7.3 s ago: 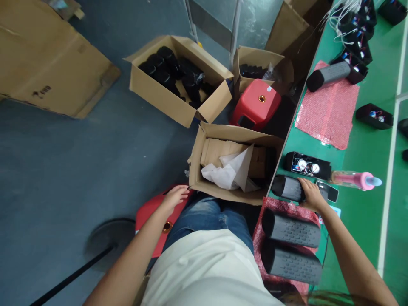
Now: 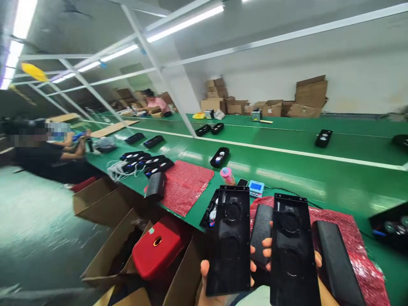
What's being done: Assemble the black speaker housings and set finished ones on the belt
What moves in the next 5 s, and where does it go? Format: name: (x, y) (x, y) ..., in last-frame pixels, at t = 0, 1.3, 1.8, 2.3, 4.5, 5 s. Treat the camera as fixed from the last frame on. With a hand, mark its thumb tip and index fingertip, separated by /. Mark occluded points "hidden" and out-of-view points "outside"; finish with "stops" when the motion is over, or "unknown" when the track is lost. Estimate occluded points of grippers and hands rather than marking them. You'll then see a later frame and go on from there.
black speaker housing with grille: (229, 241) (217, 202) (218, 203) (219, 204) hidden (223, 200)
black speaker housing with grille: (337, 259) (337, 259) (337, 259) (337, 259) (313, 242) (314, 244)
black speaker grille cover: (293, 251) hidden hidden hidden (374, 269) (374, 269)
left hand: (200, 260)/(249, 253) (219, 217)/(211, 205) stops

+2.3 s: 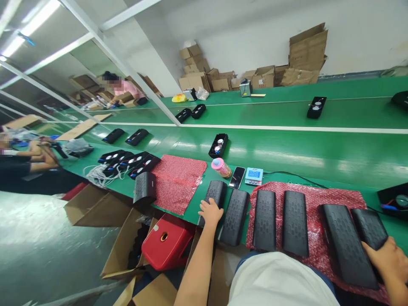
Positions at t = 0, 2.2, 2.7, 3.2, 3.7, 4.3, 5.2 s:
black speaker housing with grille: (346, 244) (318, 227) (319, 230) stops

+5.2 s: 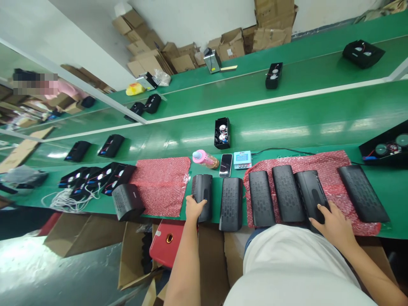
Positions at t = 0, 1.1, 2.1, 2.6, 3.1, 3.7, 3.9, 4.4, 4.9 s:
black speaker housing with grille: (288, 194) (287, 188) (278, 188) (277, 188) (276, 188) (274, 187) (275, 188) (274, 188) (286, 187)
black speaker housing with grille: (312, 197) (314, 193) (320, 190) (320, 191) (319, 191) (318, 188) (320, 191) stops
left hand: (204, 198)/(193, 195) (301, 198)/(284, 182) (285, 185)/(268, 180) (281, 180)/(268, 178) unknown
right hand: (315, 216)/(320, 206) (313, 220)/(323, 193) (329, 217)/(328, 199) (333, 218)/(328, 200) stops

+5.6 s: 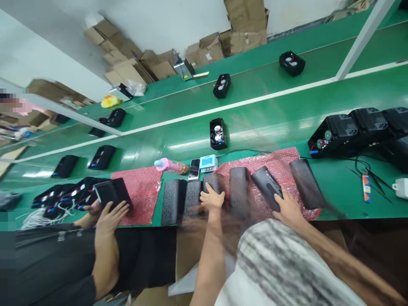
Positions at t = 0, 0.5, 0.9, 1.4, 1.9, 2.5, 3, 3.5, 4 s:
black speaker housing with grille: (214, 194) (217, 198) (217, 199) (217, 198) (218, 203) (218, 202) (217, 201) stops
black speaker housing with grille: (268, 188) (267, 189) (268, 188) (268, 188) (270, 191) (270, 191) (270, 190) (270, 187) (302, 118)
left hand: (223, 191)/(205, 184) (220, 195)/(206, 188) (220, 193)/(205, 187) (222, 200)/(205, 187) (223, 207)/(205, 192) (221, 207)/(204, 192) (220, 205)/(204, 191) (219, 202)/(204, 189) (218, 202)/(203, 189)
right hand: (276, 211)/(274, 197) (276, 210)/(274, 197) (276, 210)/(274, 197) (276, 210)/(275, 196) (276, 210)/(276, 198) (275, 209)/(277, 197) (275, 209)/(276, 196) (276, 206)/(283, 184) (288, 147)/(297, 131)

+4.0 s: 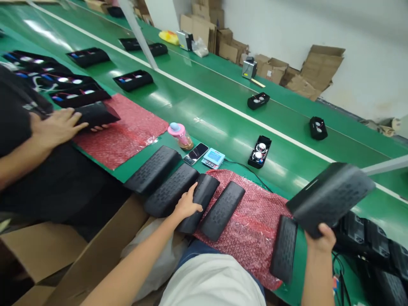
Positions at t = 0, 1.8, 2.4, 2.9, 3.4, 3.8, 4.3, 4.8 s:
black speaker housing with grille: (199, 203) (191, 200) (191, 208) (195, 101) (263, 133) (261, 139) (263, 149) (263, 149)
black speaker housing with grille: (330, 198) (306, 171) stops
open black speaker chassis with drivers: (259, 151) (262, 176) (271, 293) (306, 301) (285, 244) (273, 228) (272, 243) (265, 257)
left hand: (199, 208)/(194, 183) (198, 212)/(193, 185) (197, 212)/(188, 188) (212, 150)/(200, 106) (262, 143)/(257, 123) (260, 147)/(256, 132) (220, 211)/(215, 195) (174, 198)/(167, 175)
right hand: (307, 216)/(319, 204) (275, 179)/(276, 174) (286, 270)/(282, 266) (313, 284)/(298, 282) (281, 243)/(272, 260) (264, 228)/(263, 244) (261, 238)/(257, 242) (262, 240)/(258, 240)

